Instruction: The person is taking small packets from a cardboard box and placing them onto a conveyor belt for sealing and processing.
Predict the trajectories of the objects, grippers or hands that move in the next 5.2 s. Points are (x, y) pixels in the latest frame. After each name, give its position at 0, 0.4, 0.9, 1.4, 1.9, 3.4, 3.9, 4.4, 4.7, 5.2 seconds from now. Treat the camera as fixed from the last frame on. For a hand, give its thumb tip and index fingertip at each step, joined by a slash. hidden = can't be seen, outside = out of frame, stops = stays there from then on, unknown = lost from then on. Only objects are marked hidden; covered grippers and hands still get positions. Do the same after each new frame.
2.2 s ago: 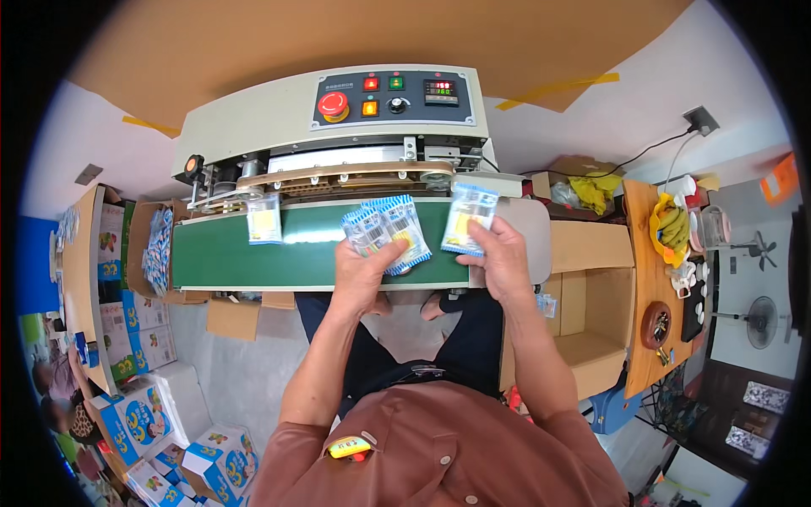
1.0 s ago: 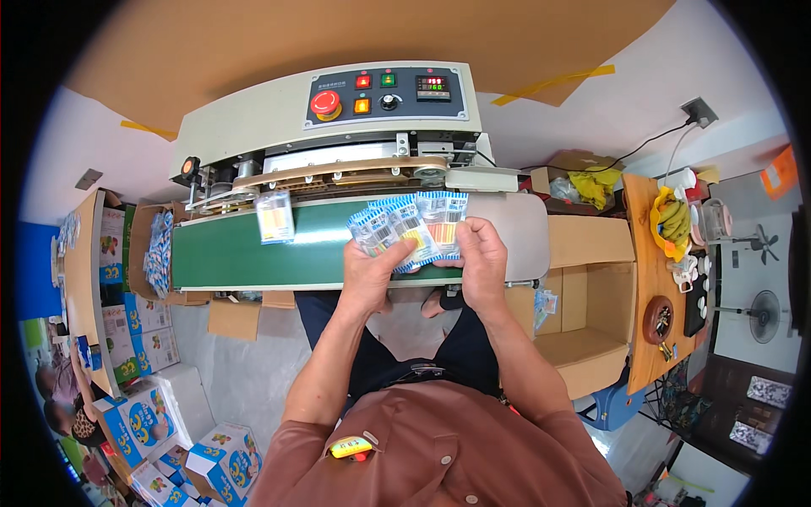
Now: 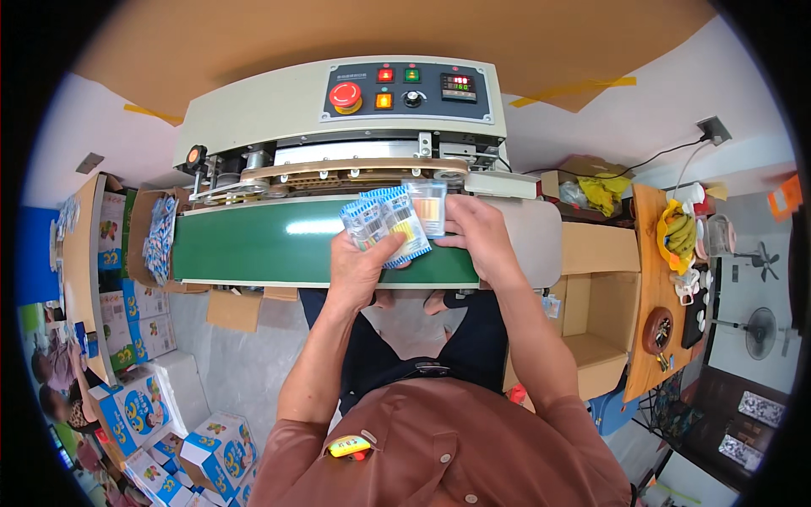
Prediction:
bunch of small blue-edged packets: (385, 226) (404, 231) (399, 223) (395, 219) (402, 227) (404, 228) (466, 239) (453, 206) (428, 211) (428, 211)
small packet with orange contents: (427, 208) (340, 208) (340, 208) (340, 208) hidden hidden hidden hidden hidden hidden
small packet with yellow contents: hidden (434, 230) (472, 220) (446, 208) (336, 207) hidden hidden hidden hidden hidden
small packet with yellow contents: hidden hidden hidden hidden (489, 220) (240, 213) (240, 213) hidden hidden hidden
small packet with multicolored contents: hidden hidden hidden hidden hidden (451, 203) (263, 210) (263, 210) (263, 210) hidden
left hand: (403, 236)/(401, 224) (426, 240)/(424, 224) (415, 233)/(415, 222) (407, 229)/(408, 219) (417, 232)/(417, 226) (417, 243)/(421, 253) (467, 272)/(465, 280) (439, 277)/(443, 280) (433, 303)/(439, 301) (460, 336)/(459, 335)
right hand: (449, 205)/(441, 205) (447, 239)/(444, 240) (475, 227)/(468, 218) (455, 205)/(445, 203) (490, 223)/(478, 217) (467, 201)/(455, 203) (467, 243)/(455, 237) (456, 202)/(445, 205) (457, 232)/(448, 225) (558, 324)/(565, 302)

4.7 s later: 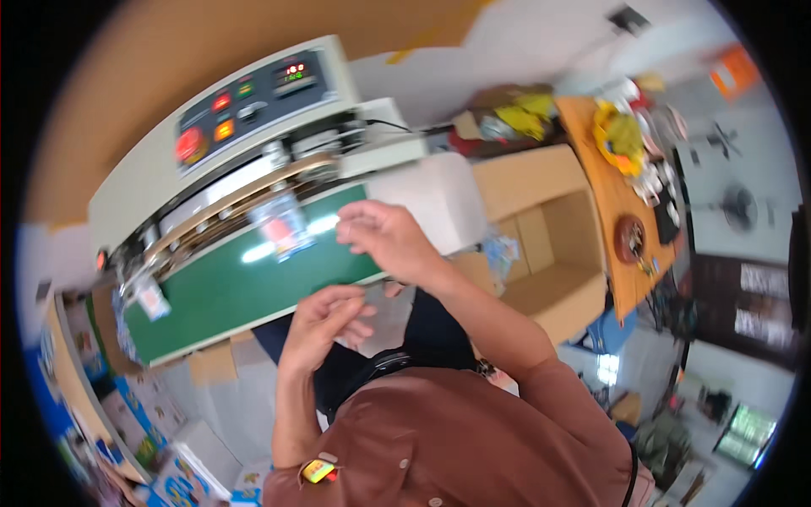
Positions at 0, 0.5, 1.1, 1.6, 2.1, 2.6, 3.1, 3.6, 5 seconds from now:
bunch of small blue-edged packets: hidden hidden hidden hidden hidden (502, 260) (544, 251) (446, 201) (355, 260)
left hand: (360, 305)/(369, 298) (407, 324)/(408, 321) (404, 328)/(403, 327) (405, 323)/(404, 322) (406, 325)/(405, 323) (406, 326)/(404, 321) (479, 302)/(468, 266) (418, 220)/(432, 181) (374, 280)/(365, 263)
right hand: (356, 224)/(350, 218) (524, 266)/(524, 241) (501, 274)/(494, 251) (500, 277)/(494, 258) (496, 272)/(491, 254) (504, 271)/(500, 258) (542, 261)/(542, 245) (442, 226)/(454, 179) (397, 262)/(383, 257)

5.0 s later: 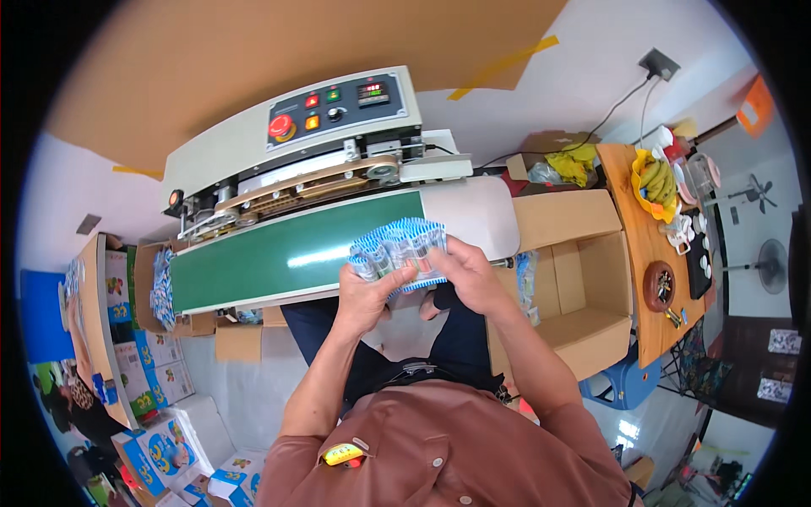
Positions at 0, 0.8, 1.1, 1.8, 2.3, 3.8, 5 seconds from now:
bunch of small blue-edged packets: (398, 251) (352, 271) (324, 262) (333, 248) (346, 240) (337, 237) (337, 240)
small blue-edged packet: hidden (405, 240) (431, 203) (322, 209) (322, 209) hidden hidden
small blue-edged packet: hidden hidden hidden hidden (391, 219) (284, 226) (284, 226)
small blue-edged packet: hidden hidden hidden hidden hidden (428, 204) (250, 236)
left hand: (411, 270)/(406, 257) (368, 278)/(363, 259) (343, 270)/(340, 255) (351, 260)/(346, 242) (366, 251)/(362, 235) (363, 241)/(361, 229) (364, 240)/(364, 230)
right hand: (434, 256)/(422, 254) (411, 248)/(398, 243) (433, 205)/(426, 202) (383, 228)/(376, 228) (408, 217)/(401, 221) (434, 207)/(428, 205) (396, 226)/(389, 223)

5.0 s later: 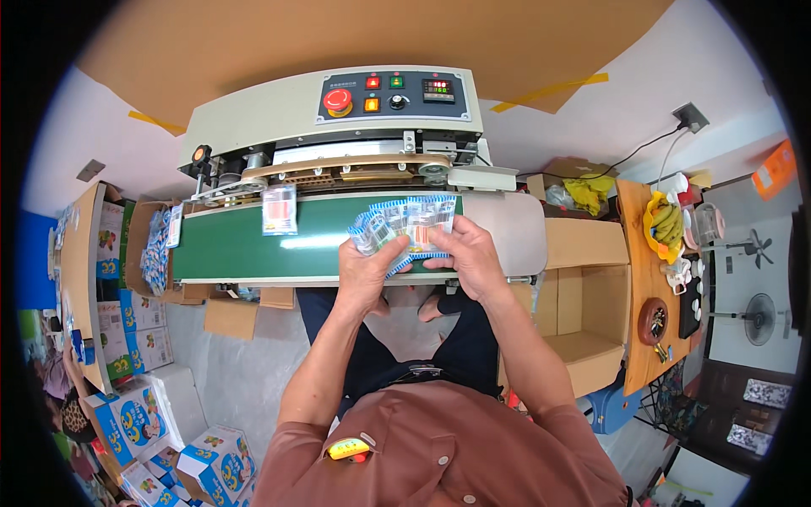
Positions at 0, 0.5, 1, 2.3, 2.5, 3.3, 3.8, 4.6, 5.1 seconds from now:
bunch of small blue-edged packets: (381, 232) (372, 221) (394, 226) (377, 223) (381, 222) (436, 192) (426, 204) (426, 204) hidden
small blue-edged packet: (432, 223) (442, 203) (343, 204) hidden hidden hidden hidden hidden hidden
small blue-edged packet: hidden hidden (453, 214) (178, 218) hidden hidden hidden hidden hidden
small packet with green contents: hidden hidden hidden (451, 198) (421, 195) (278, 202) (278, 202) hidden hidden
left hand: (403, 236)/(402, 226) (391, 226)/(390, 219) (420, 232)/(416, 222) (399, 239)/(403, 231) (403, 244)/(406, 234) (425, 260)/(434, 263) (434, 311)/(442, 307) (460, 330)/(459, 328) (451, 336)/(453, 334)
right hand: (437, 227)/(428, 223) (451, 198)/(442, 200) (458, 215)/(445, 211) (462, 200)/(453, 199) (431, 195)/(420, 198) (443, 197)/(435, 199) (593, 287)/(589, 280) (498, 341)/(513, 324) (511, 341)/(516, 327)

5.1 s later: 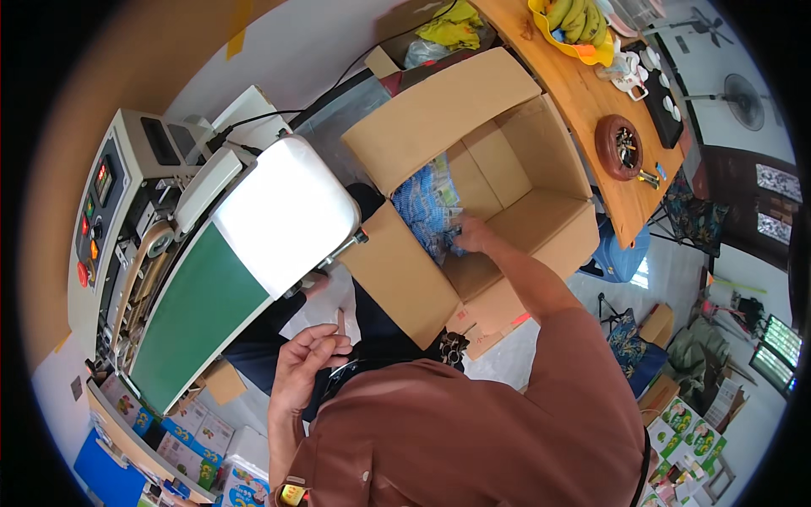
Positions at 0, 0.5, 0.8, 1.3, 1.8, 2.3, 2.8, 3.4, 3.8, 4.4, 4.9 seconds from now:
bunch of blue cartoon packets: hidden hidden (450, 239) (474, 231) (430, 274) (264, 212) (281, 193) (251, 228) (241, 298) (215, 353) (204, 351)
right hand: (455, 242)/(454, 221) (457, 245)/(450, 233) (452, 245)/(454, 228) (485, 237)/(482, 231) (470, 291)/(439, 276) (290, 263)/(254, 159) (298, 219)/(274, 145) (274, 249)/(261, 183) (255, 297)/(240, 248) (222, 338)/(220, 330) (211, 348)/(204, 338)

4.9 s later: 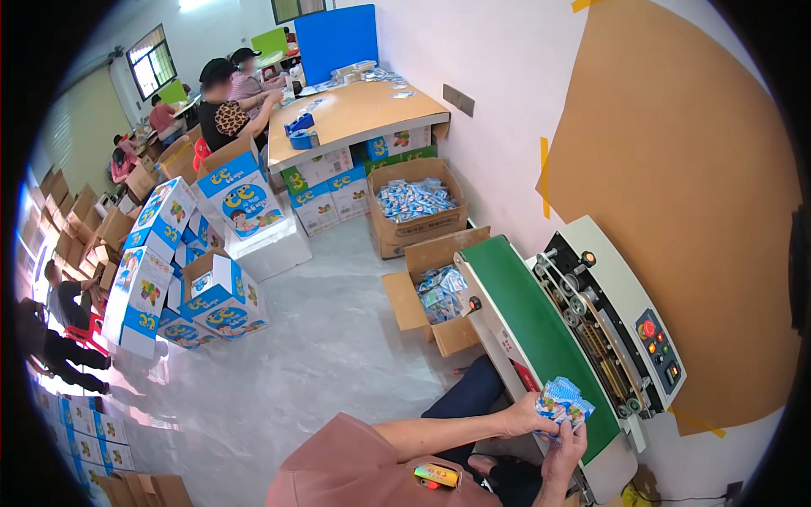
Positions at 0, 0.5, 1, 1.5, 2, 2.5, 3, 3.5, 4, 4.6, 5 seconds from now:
bunch of blue cartoon packets: (563, 404) (567, 404) (577, 399) (580, 395) (583, 402) (579, 395) (578, 395) (574, 390) (572, 391) (562, 376) (577, 385)
blue cartoon packet: hidden (600, 442) (617, 449) (609, 420) (598, 367) (598, 367) (598, 367) hidden hidden hidden hidden
blue cartoon packet: hidden hidden hidden hidden hidden (600, 422) (605, 429) (620, 434) (616, 426) (589, 375) (572, 331)
left hand: (558, 428)/(567, 411) (570, 425)/(576, 405) (577, 415)/(584, 400) (582, 408)/(586, 396) (587, 420)/(592, 407) (584, 416)/(587, 403) (580, 416)/(584, 402) (580, 404)/(581, 393) (576, 405)/(578, 394) (568, 389)/(570, 376) (582, 408)/(586, 397)
right hand: (574, 421)/(573, 412) (595, 440)/(605, 429) (615, 449)/(614, 442) (608, 419)/(605, 413) (599, 426)/(589, 421) (597, 430)/(595, 425) (599, 432)/(600, 423) (618, 438)/(615, 430) (616, 427)/(611, 422) (593, 394)/(586, 389) (596, 417)/(589, 414)

